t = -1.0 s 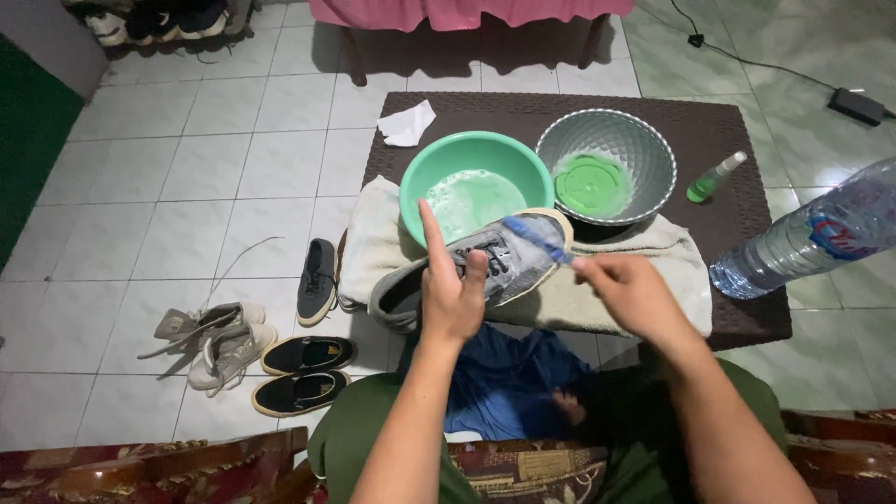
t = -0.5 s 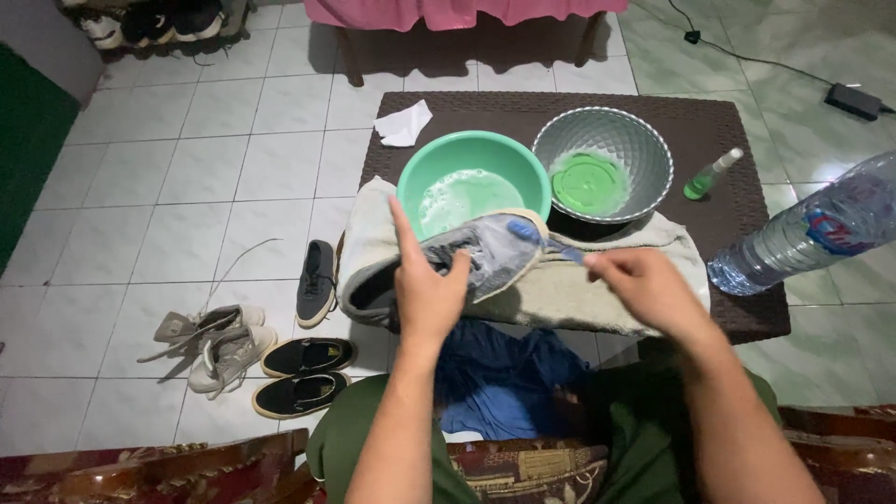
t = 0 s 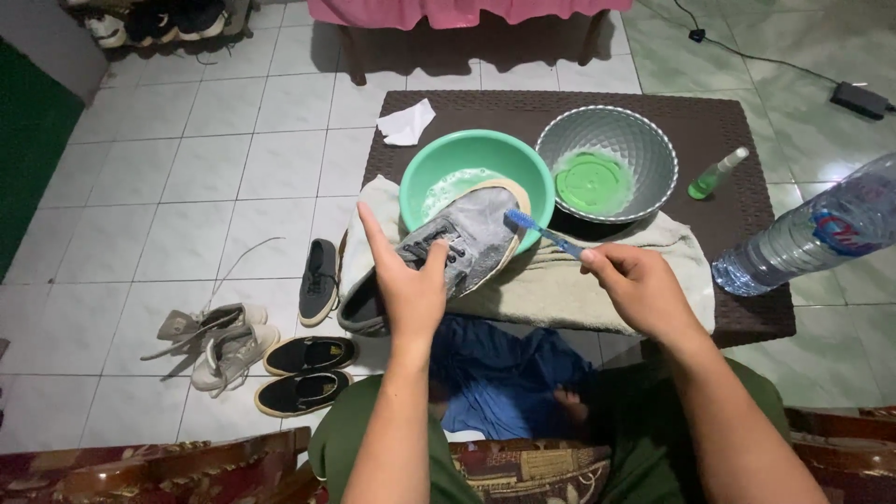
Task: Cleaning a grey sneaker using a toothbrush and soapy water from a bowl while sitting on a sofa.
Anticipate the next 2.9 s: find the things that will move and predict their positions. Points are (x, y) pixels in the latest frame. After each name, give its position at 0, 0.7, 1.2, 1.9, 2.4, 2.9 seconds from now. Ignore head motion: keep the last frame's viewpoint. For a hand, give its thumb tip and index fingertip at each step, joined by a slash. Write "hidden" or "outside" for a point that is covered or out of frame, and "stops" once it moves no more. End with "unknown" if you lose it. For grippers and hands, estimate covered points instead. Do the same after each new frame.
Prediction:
grey lace-up sneaker with cream sole: (440, 255) (444, 250) (441, 234) (387, 230) (441, 280) (519, 318)
blue toothbrush: (557, 241) (547, 245) (547, 241) (486, 211) (569, 194) (533, 228)
left hand: (439, 243)/(357, 202) (441, 238)/(362, 210) (344, 234)/(389, 200) (294, 260)/(343, 219) (452, 242)/(421, 186) (519, 292)/(471, 199)
right hand: (589, 252)/(580, 268) (578, 257)/(568, 277) (568, 269)/(568, 259) (508, 228)/(499, 217) (576, 225)/(552, 238) (545, 273)/(497, 293)

